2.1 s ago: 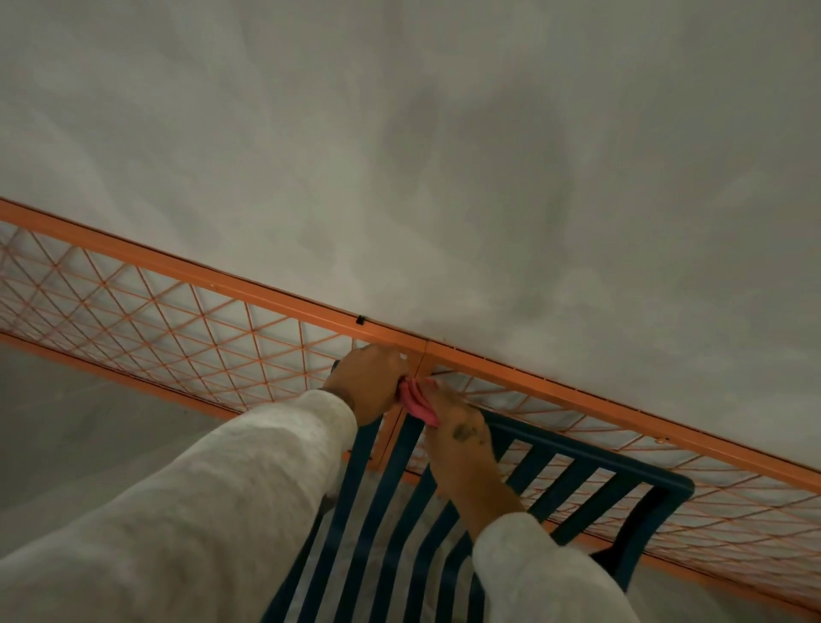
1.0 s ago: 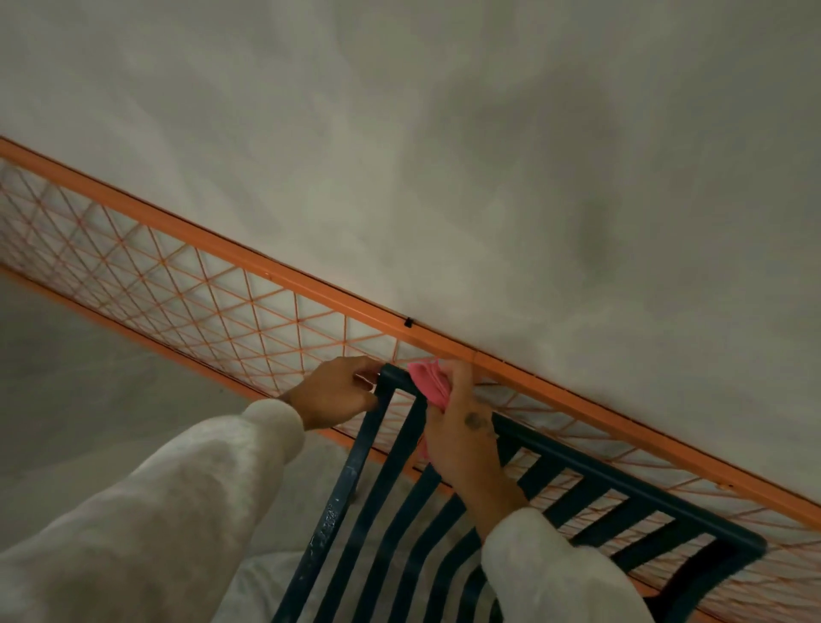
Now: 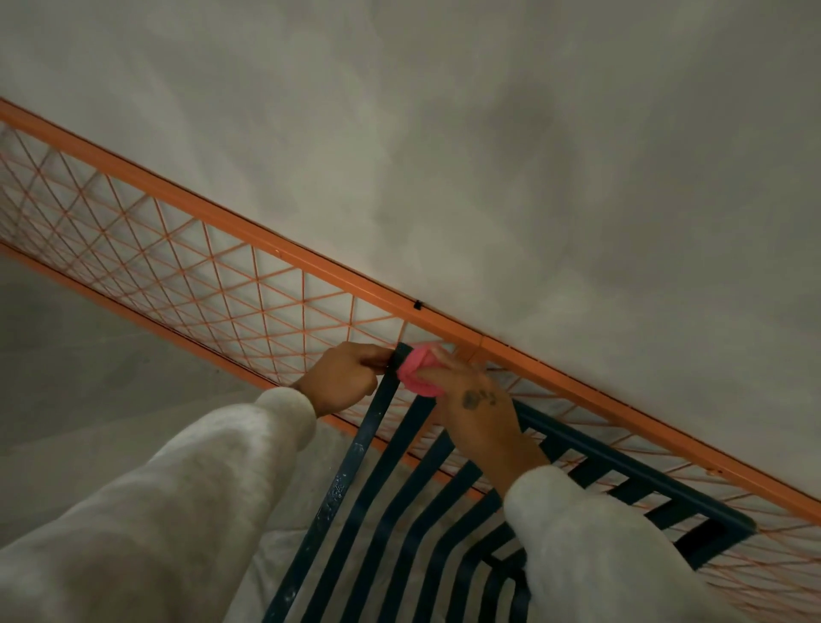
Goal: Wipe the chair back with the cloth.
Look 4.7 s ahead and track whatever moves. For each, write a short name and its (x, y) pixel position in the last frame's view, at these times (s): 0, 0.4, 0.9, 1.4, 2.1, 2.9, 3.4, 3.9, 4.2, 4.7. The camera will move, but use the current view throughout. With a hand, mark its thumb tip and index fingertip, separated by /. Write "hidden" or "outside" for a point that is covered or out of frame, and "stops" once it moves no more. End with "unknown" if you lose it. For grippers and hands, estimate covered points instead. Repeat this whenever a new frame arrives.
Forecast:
pink cloth: (419, 370) (521, 415) (425, 369) (484, 376) (485, 375) (621, 462) (757, 517) (699, 619) outside outside
left hand: (363, 389)/(407, 355) (376, 390)/(405, 358) (368, 394)/(405, 357) (369, 386)/(405, 352) (368, 390)/(398, 352) (476, 407)/(513, 399) (624, 483)/(649, 467) (675, 593)/(698, 559) outside outside
right hand: (450, 397)/(412, 366) (529, 426)/(503, 409) (440, 383)/(416, 368) (490, 388)/(476, 367) (490, 378)/(475, 368) (640, 479)/(609, 449) (764, 516)/(754, 512) (705, 618)/(700, 604) outside outside

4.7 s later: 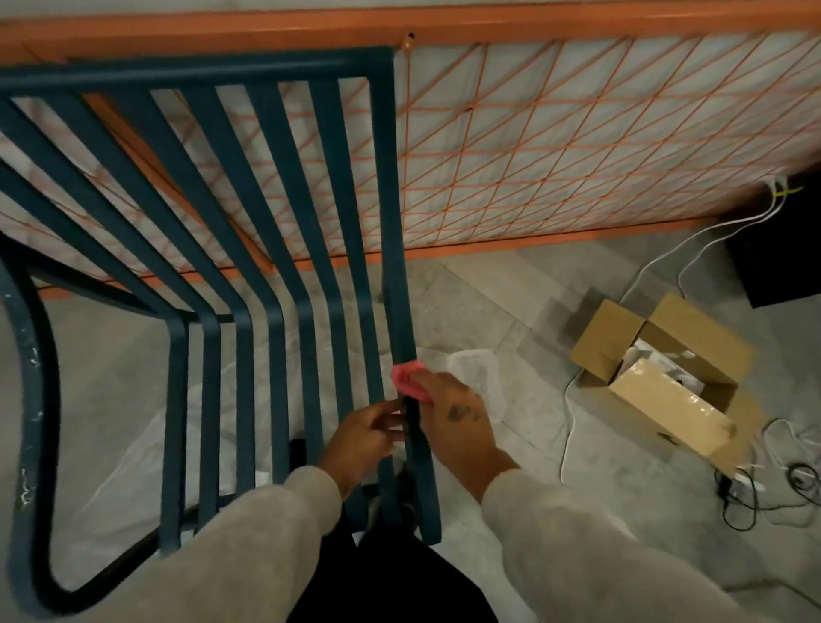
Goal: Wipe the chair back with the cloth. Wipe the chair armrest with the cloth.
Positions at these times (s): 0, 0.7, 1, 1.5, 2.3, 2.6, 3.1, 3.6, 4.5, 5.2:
pink cloth: (410, 380) (432, 506) (428, 480) outside (428, 550) (447, 557) (469, 620) outside outside outside
left hand: (385, 447)/(410, 412) (381, 535)/(423, 502) (382, 536)/(414, 491) (364, 590)/(394, 542) (404, 553)/(429, 534) (408, 559)/(427, 533) (399, 575)/(419, 542) outside outside outside
right hand: (412, 393)/(403, 377) (442, 524)/(424, 500) (440, 497)/(413, 474) (454, 607)/(456, 605) (434, 537)/(442, 519) (447, 543)/(442, 523) (466, 598)/(458, 574) outside outside outside

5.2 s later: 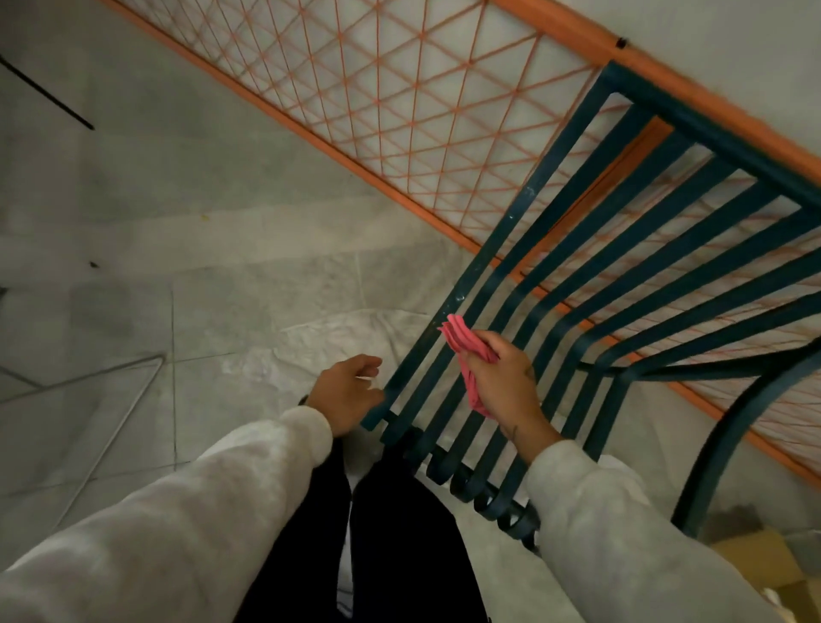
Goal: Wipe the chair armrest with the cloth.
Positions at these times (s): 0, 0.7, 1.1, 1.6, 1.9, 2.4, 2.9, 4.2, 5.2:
pink cloth: (468, 356) (406, 366) (393, 367) (386, 375) (426, 332) (427, 336) (427, 330) (438, 374) (461, 286)
left hand: (381, 394)/(381, 363) (389, 397)/(392, 384) (390, 395)/(386, 392) (390, 399)/(387, 391) (387, 398)/(388, 388) (388, 399)/(390, 388) (387, 399)/(387, 390) (400, 347)/(422, 334) (426, 331)/(437, 311)
right hand: (466, 344)/(464, 322) (430, 394)/(405, 366) (414, 378)/(378, 374) (405, 374)/(381, 371) (444, 359)/(422, 333) (435, 361)/(422, 333) (437, 355)/(423, 326) (433, 359)/(434, 352) (477, 315)/(452, 279)

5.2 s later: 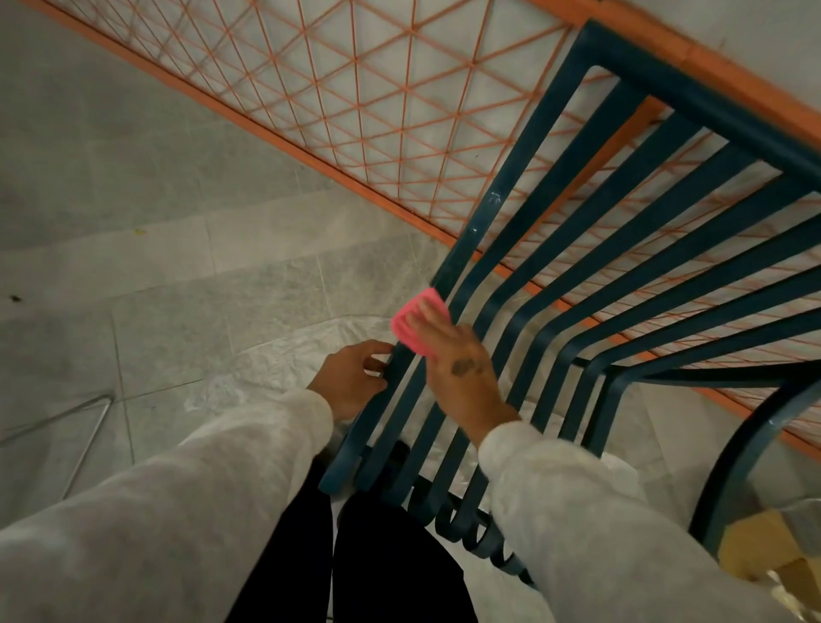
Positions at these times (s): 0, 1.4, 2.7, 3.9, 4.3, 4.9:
pink cloth: (419, 322) (463, 357) (575, 140) (528, 119) (440, 252) (480, 188)
left hand: (382, 382)/(395, 352) (401, 324)/(415, 304) (407, 310)/(435, 288) (402, 316)/(430, 293) (395, 351)/(413, 328) (398, 349)/(411, 333)
right hand: (442, 356)/(407, 315) (461, 342)/(466, 323) (573, 120)/(582, 92) (533, 136)/(533, 79) (450, 268)/(437, 257) (512, 210)/(471, 188)

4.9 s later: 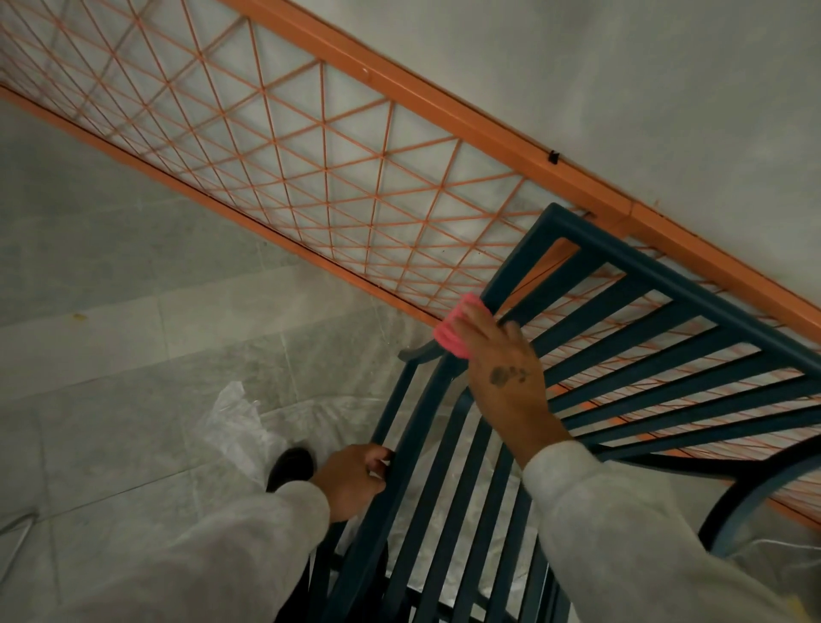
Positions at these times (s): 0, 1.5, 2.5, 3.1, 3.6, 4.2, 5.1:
pink cloth: (459, 326) (478, 374) (572, 313) (518, 316) (516, 335) (598, 211) outside
left hand: (383, 482)/(394, 458) (402, 438)/(426, 410) (538, 235)/(562, 189) (561, 216)/(577, 200) (562, 216)/(575, 198) (548, 232)/(561, 177) outside
right hand: (492, 351)/(450, 323) (474, 354)/(474, 344) (578, 294)/(586, 272) (518, 320)/(512, 301) (529, 320)/(526, 308) (595, 244)/(602, 184) outside

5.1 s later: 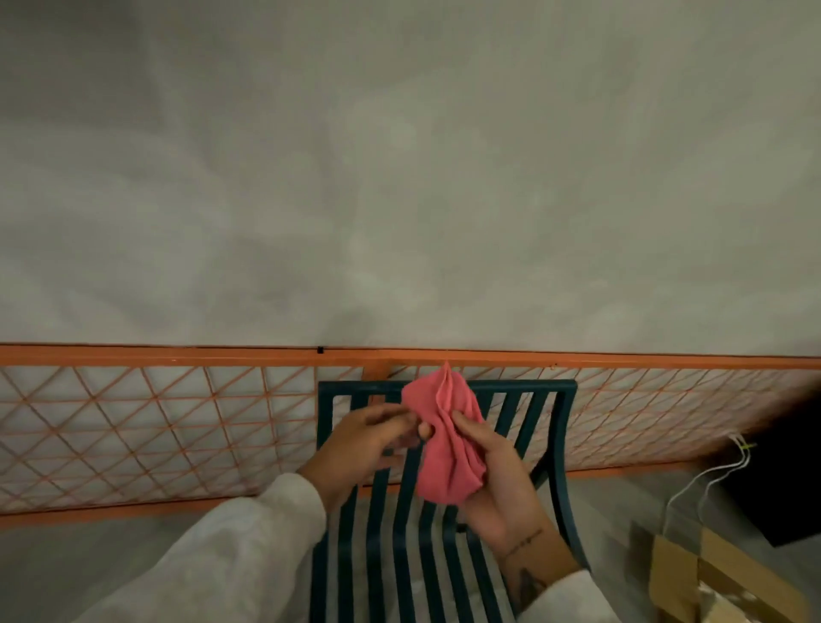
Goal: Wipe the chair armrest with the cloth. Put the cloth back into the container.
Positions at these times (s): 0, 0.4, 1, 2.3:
pink cloth: (445, 434) outside outside outside
left hand: (420, 413)/(427, 413) (600, 586)/(587, 577) outside outside
right hand: (453, 415)/(434, 401) (615, 609)/(568, 581) outside outside

